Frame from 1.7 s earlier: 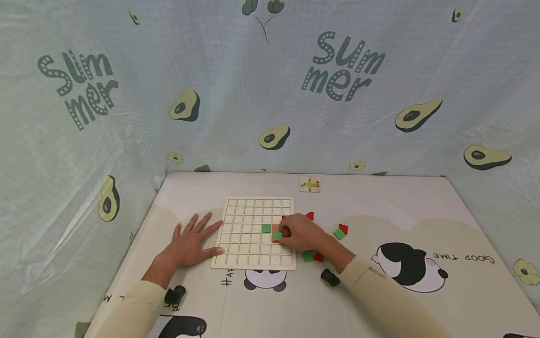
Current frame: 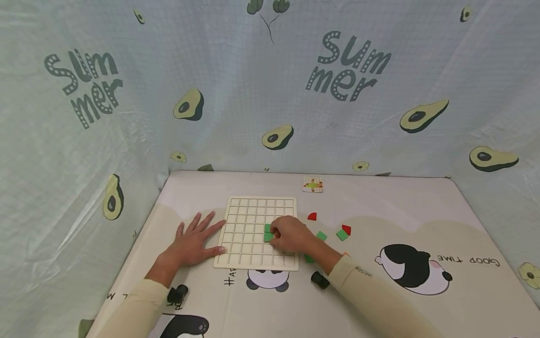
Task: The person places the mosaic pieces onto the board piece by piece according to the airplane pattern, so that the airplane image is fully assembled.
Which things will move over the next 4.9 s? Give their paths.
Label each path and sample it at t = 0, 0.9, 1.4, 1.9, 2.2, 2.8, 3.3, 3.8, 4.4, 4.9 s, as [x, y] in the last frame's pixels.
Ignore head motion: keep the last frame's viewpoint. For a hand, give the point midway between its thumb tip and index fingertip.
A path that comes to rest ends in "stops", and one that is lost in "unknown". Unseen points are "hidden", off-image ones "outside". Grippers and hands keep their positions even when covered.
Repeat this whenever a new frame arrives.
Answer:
green square mosaic tile: [321, 236] [321, 236] [321, 236] [321, 236] [324, 236] [319, 233] [311, 231] [301, 234] [291, 234] [283, 234]
right hand: [268, 238] [269, 237] [296, 235] [317, 236] [321, 237] [317, 235] [309, 235] [297, 237] [288, 236] [281, 236]

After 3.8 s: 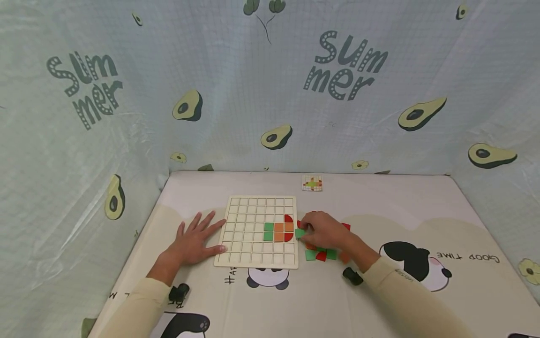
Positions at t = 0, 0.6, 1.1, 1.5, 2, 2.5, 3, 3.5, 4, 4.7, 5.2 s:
green square mosaic tile: [300, 233] [290, 232] [283, 232] [279, 232] [273, 231] [269, 230] [267, 229] [264, 229] [262, 228] stops
right hand: [297, 235] [288, 235] [280, 235] [275, 234] [270, 232] [266, 232] [263, 232] [262, 232] [260, 231] stops

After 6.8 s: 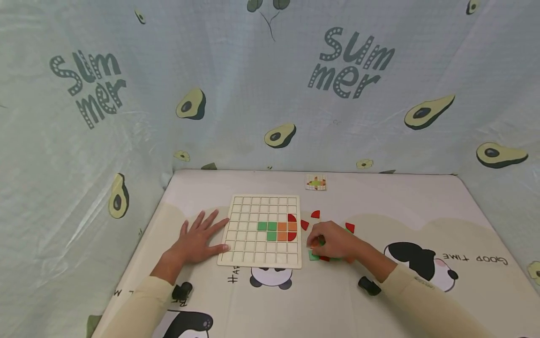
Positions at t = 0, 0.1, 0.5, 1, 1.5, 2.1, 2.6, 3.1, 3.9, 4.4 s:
green square mosaic tile: [314, 255] [314, 255] [313, 256] [310, 257] [308, 257] [300, 249] [287, 245] [277, 238] [264, 231] [258, 229]
right hand: [306, 250] [308, 252] [312, 258] [306, 257] [306, 259] [297, 251] [286, 247] [276, 240] [261, 233] [255, 231]

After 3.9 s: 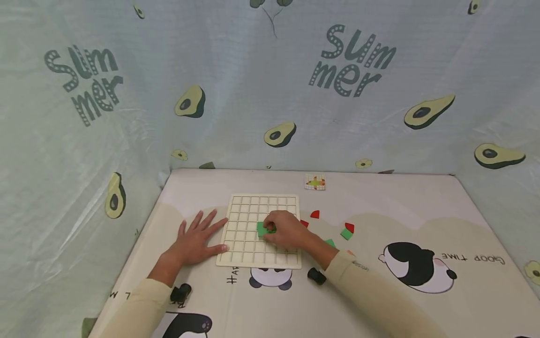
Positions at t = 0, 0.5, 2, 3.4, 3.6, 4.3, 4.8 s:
green square mosaic tile: [263, 231] [257, 229] [252, 225] stops
right hand: [260, 233] [255, 231] [249, 227] [267, 226] [278, 230] [339, 233] [344, 237]

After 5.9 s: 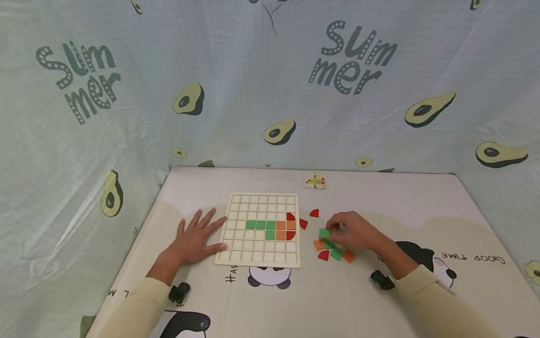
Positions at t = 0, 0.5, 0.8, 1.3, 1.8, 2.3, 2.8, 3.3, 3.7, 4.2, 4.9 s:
green square mosaic tile: [325, 233] [310, 233] [304, 232] [295, 234] [286, 234] [279, 235] [273, 235] [270, 235] [267, 234] [263, 233] [260, 234]
right hand: [324, 236] [309, 236] [303, 235] [294, 237] [286, 238] [279, 238] [275, 238] [270, 237] [266, 236] [262, 236] [259, 236]

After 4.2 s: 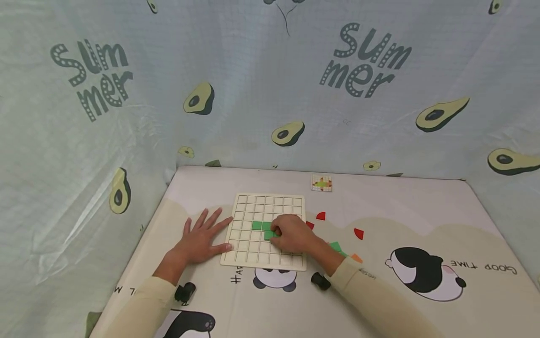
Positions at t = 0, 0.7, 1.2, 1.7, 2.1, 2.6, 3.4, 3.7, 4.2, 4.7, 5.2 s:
green square mosaic tile: [335, 246] [335, 246] [335, 246] [335, 246] [335, 246] [336, 246] [333, 242] [327, 241] [316, 240] [302, 237] [290, 236]
right hand: [268, 237] [265, 237] [276, 236] [312, 240] [334, 244] [335, 247] [333, 245] [327, 244] [315, 242] [302, 238] [289, 239]

